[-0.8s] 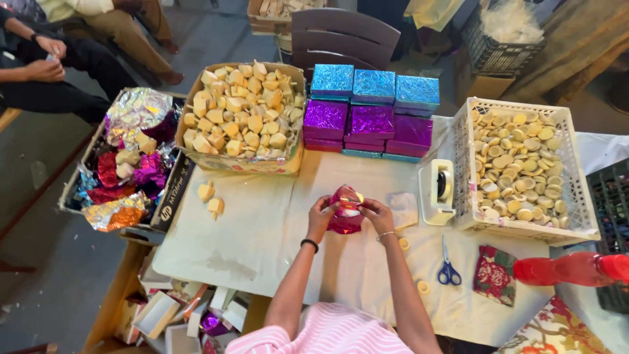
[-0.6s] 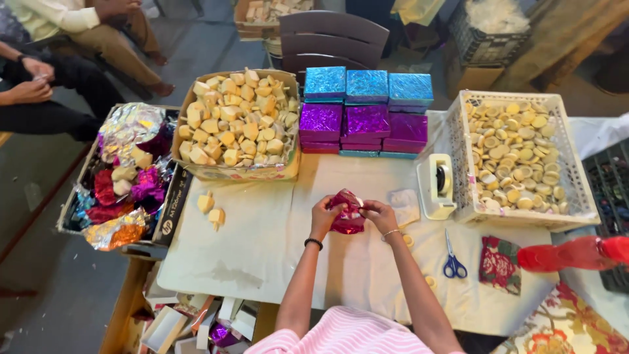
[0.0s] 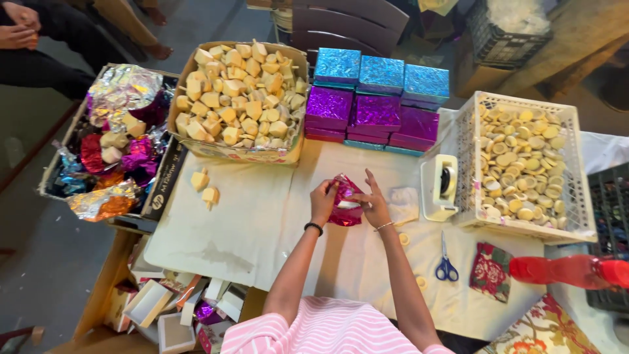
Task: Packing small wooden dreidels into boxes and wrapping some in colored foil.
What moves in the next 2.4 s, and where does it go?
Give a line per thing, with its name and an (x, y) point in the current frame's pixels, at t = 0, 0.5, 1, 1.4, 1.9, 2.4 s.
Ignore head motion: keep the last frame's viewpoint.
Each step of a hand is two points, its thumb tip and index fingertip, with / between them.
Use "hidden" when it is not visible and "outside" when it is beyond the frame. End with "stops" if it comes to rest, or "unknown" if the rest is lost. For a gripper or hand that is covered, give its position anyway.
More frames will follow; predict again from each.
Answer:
right hand: (364, 203)/(350, 194) (357, 208)/(347, 196) (361, 199)/(374, 191) (362, 197)/(367, 190) stops

